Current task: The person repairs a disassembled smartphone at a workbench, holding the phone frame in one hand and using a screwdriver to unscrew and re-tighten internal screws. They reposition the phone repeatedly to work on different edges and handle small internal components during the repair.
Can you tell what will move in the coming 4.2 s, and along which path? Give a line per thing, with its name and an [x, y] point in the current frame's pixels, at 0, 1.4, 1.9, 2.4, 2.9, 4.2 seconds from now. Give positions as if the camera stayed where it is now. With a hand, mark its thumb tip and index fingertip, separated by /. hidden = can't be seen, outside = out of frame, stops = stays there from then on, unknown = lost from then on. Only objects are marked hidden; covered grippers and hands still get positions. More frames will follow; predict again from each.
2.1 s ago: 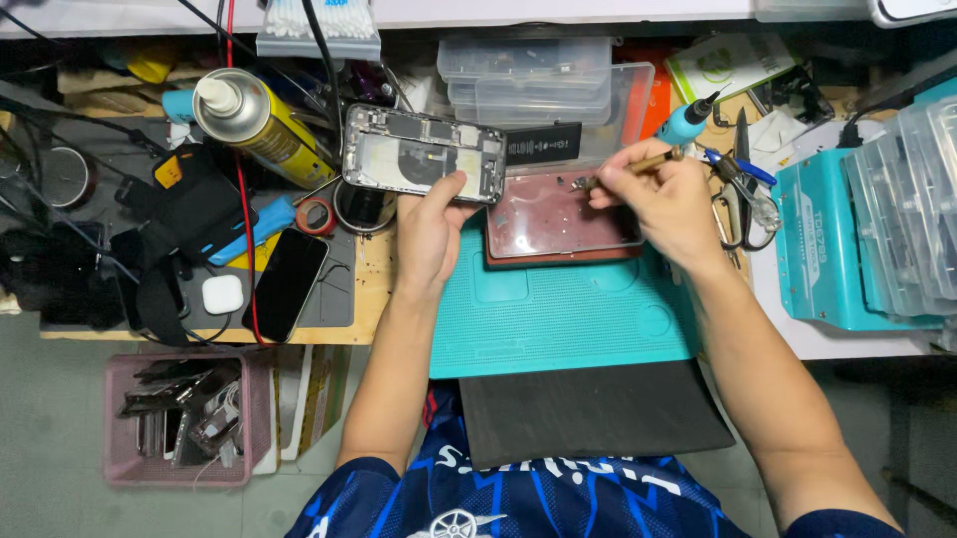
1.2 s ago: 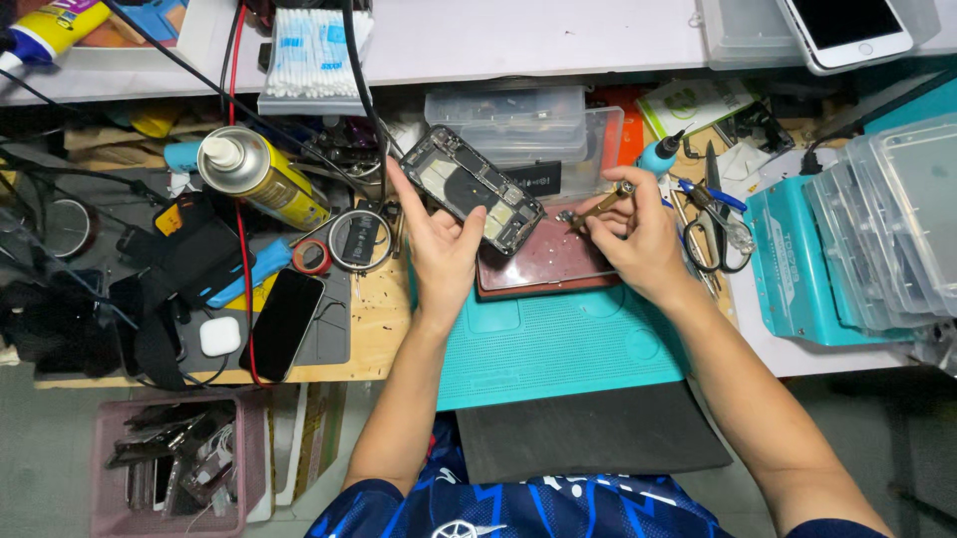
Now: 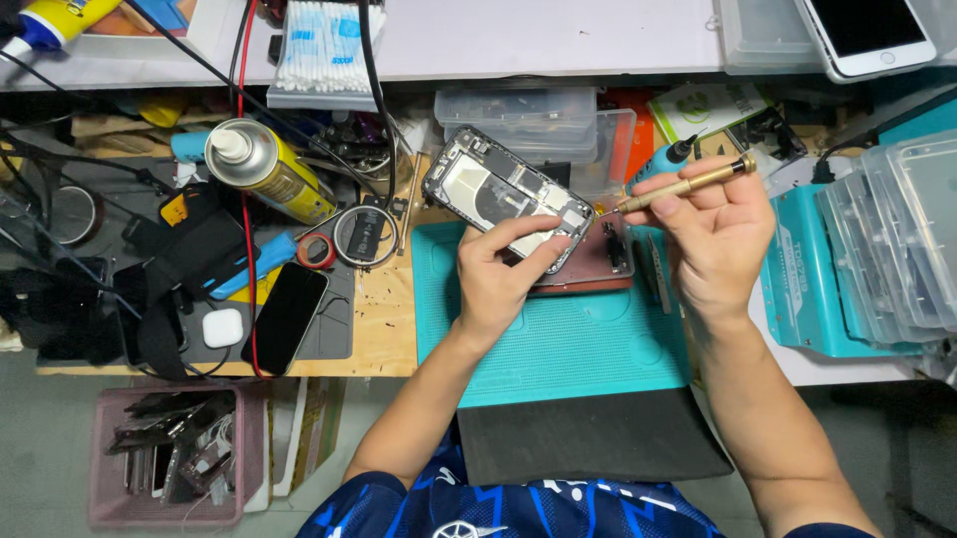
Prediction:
disassembled smartphone frame: [508, 199] [448, 185] [462, 188] [476, 186] [484, 195] [487, 184]
gold precision screwdriver: [680, 187] [610, 186] [592, 190] [611, 194] [589, 202] [600, 198]
left hand: [562, 244]/[554, 224] [481, 212]/[490, 190] [496, 221]/[501, 197] [511, 222]/[516, 201] [519, 225]/[523, 203] [525, 217]/[520, 188]
right hand: [666, 193]/[691, 170] [598, 198]/[598, 186] [583, 203]/[584, 197] [592, 201]/[592, 199] [553, 216]/[562, 224] [557, 211]/[569, 215]

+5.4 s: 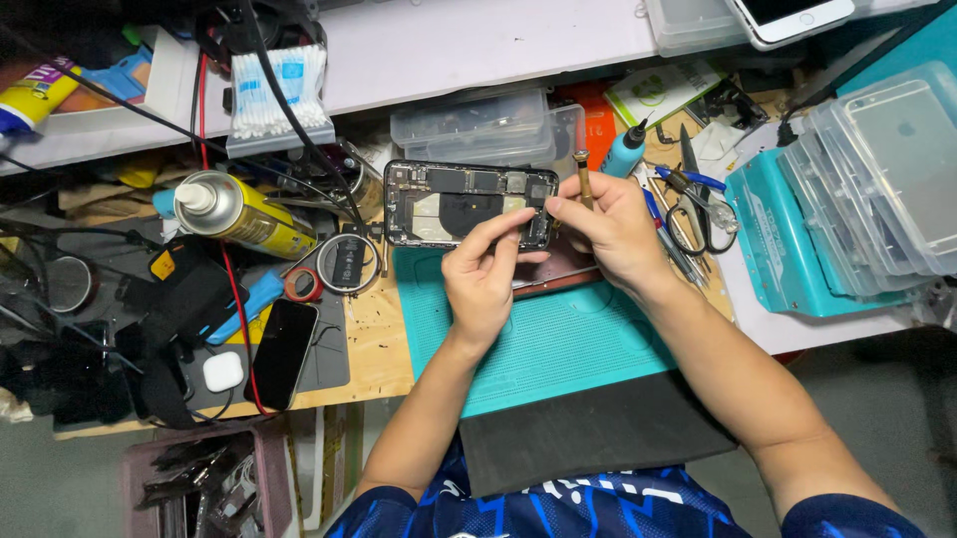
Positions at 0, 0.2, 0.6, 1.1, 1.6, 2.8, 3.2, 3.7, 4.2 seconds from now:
disassembled smartphone frame: [471, 206] [470, 208] [470, 208] [471, 207] [453, 197] [416, 202] [417, 204] [435, 198] [437, 202]
gold precision screwdriver: [585, 185] [584, 184] [581, 184] [581, 185] [573, 190] [574, 216] [599, 202] [596, 219] [597, 209]
left hand: [513, 231]/[527, 211] [513, 233]/[526, 214] [511, 234]/[526, 216] [512, 235]/[518, 210] [521, 226]/[497, 195] [458, 210]/[465, 192] [461, 214]/[465, 192] [480, 211]/[486, 190] [492, 221]/[484, 197]
right hand: [554, 203]/[558, 207] [553, 205]/[558, 204] [552, 208]/[558, 205] [549, 212]/[559, 212] [544, 215]/[544, 211] [555, 236]/[555, 227] [581, 218]/[582, 207] [579, 241]/[581, 234] [580, 231]/[582, 225]

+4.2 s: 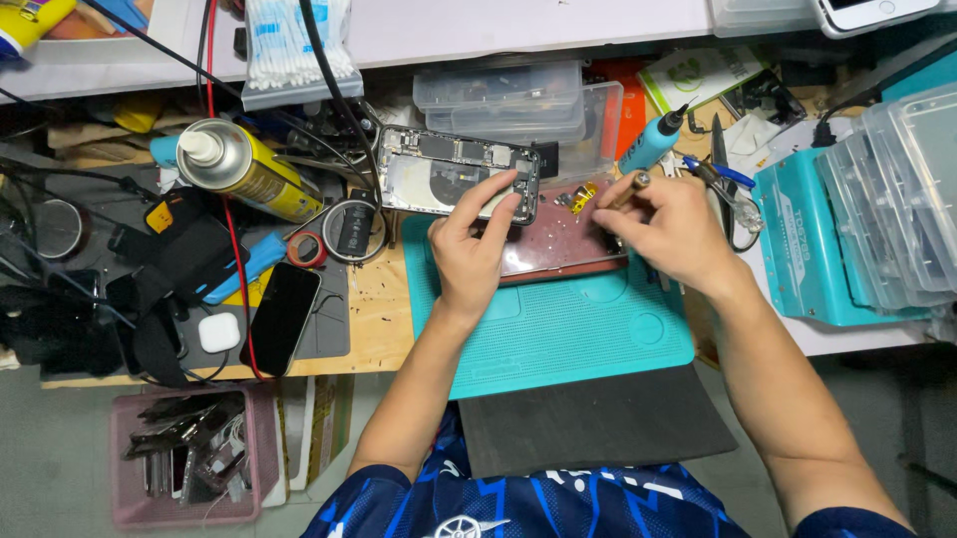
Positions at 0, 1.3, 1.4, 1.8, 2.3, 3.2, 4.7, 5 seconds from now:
disassembled smartphone frame: [458, 175] [480, 181] [479, 181] [475, 182] [474, 184] [473, 183] [481, 189] [480, 188]
gold precision screwdriver: [624, 196] [645, 180] [645, 180] [642, 183] [643, 189] [638, 192] [639, 167] [639, 166]
left hand: [514, 200]/[509, 173] [560, 225]/[547, 204] [558, 225]/[547, 206] [549, 221]/[542, 207] stops
right hand: [604, 217]/[605, 212] [622, 194]/[629, 173] [622, 194]/[628, 173] [619, 195]/[626, 173] [615, 202]/[626, 182] [613, 201]/[621, 185] [611, 176]/[677, 122] [609, 175]/[673, 121]

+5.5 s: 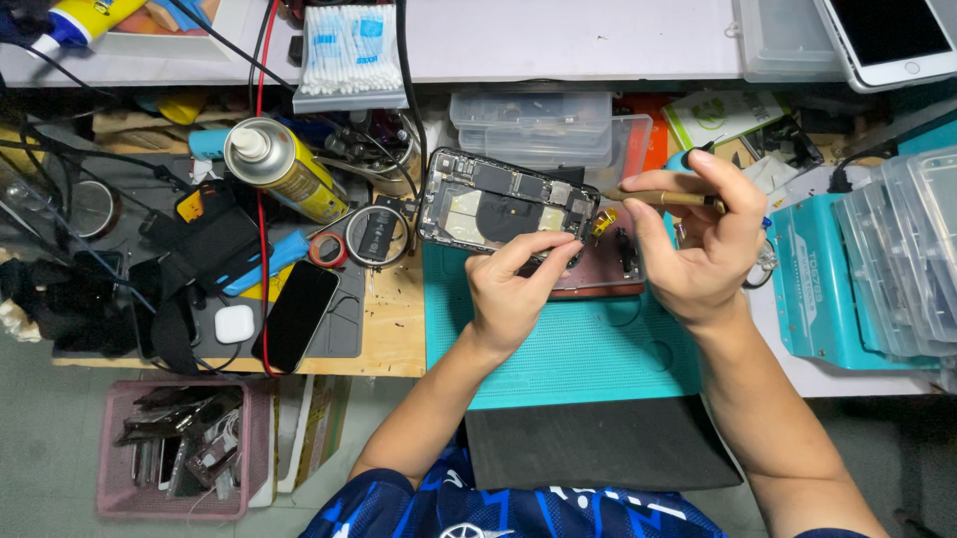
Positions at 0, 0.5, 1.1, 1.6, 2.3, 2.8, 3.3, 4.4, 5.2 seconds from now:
disassembled smartphone frame: [508, 206] [511, 211] [523, 197] [558, 184] [544, 185] [535, 187] [531, 187] [525, 194] [508, 185]
gold precision screwdriver: [661, 197] [647, 189] [670, 181] [708, 169] [689, 172] [676, 168] [671, 169] [693, 180] [680, 223]
left hand: [572, 246]/[567, 235] [573, 246]/[569, 236] [586, 241]/[585, 229] [616, 233]/[617, 223] [606, 233]/[606, 224] [598, 232]/[598, 222] [595, 233]/[595, 223] [588, 233]/[585, 223] [568, 223]/[564, 210]
right hand: [635, 202]/[698, 157] [634, 205]/[687, 141] [656, 189]/[701, 119] [680, 187]/[747, 114] [677, 176]/[718, 112] [666, 186]/[709, 118] [652, 172]/[702, 109] [669, 184]/[741, 134] [657, 227]/[728, 180]

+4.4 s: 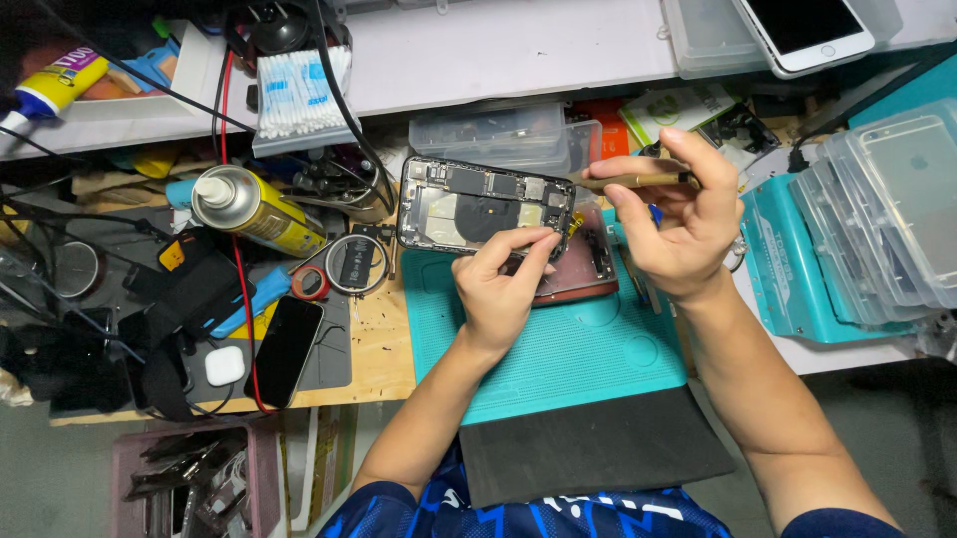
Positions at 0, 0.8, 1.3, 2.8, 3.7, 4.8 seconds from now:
disassembled smartphone frame: [486, 209] [469, 202] [467, 203] [460, 203] [450, 191] [454, 189]
gold precision screwdriver: [636, 179] [630, 221] [632, 223] [577, 243] [547, 227] hidden
left hand: [551, 239]/[547, 230] [531, 232]/[526, 220] [529, 232]/[524, 220] [525, 231]/[520, 220] [512, 213]/[507, 202] [513, 211]/[510, 200]
right hand: [617, 185]/[669, 131] [612, 227]/[664, 176] [612, 229]/[669, 168] [567, 247]/[574, 206] [569, 245]/[549, 197] [551, 243]/[525, 204]

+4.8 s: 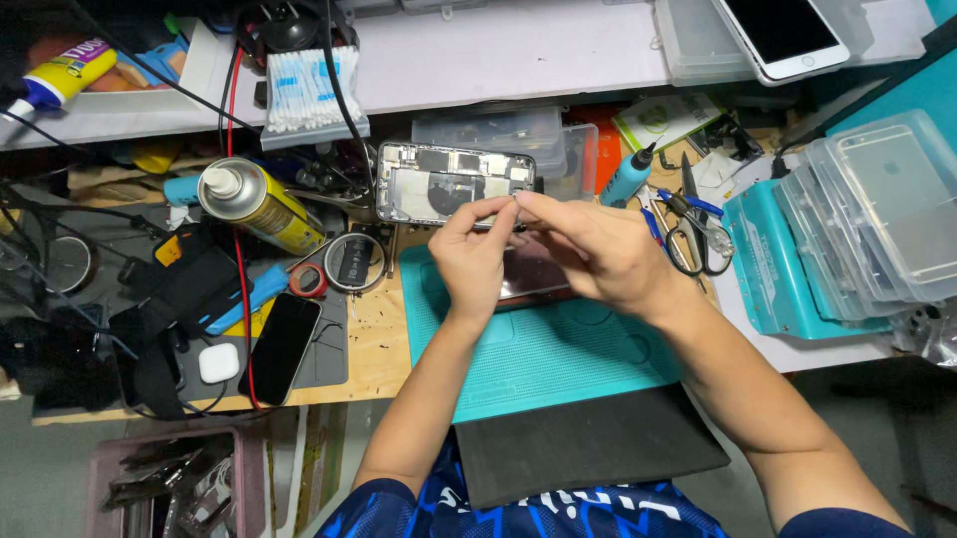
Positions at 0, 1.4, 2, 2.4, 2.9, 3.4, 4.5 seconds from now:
disassembled smartphone frame: [456, 187] [469, 194] [469, 195] [470, 195] [468, 195] [468, 201] [472, 208]
gold precision screwdriver: hidden [608, 199] [607, 200] [608, 199] [606, 200] [626, 185] [608, 186]
left hand: [513, 209]/[510, 199] [532, 228]/[528, 211] stops
right hand: [551, 238]/[528, 197] [591, 211]/[640, 148] [592, 211]/[642, 149] [593, 209]/[645, 147] [592, 209]/[642, 146] [606, 191]/[673, 134] [585, 192]/[634, 138]

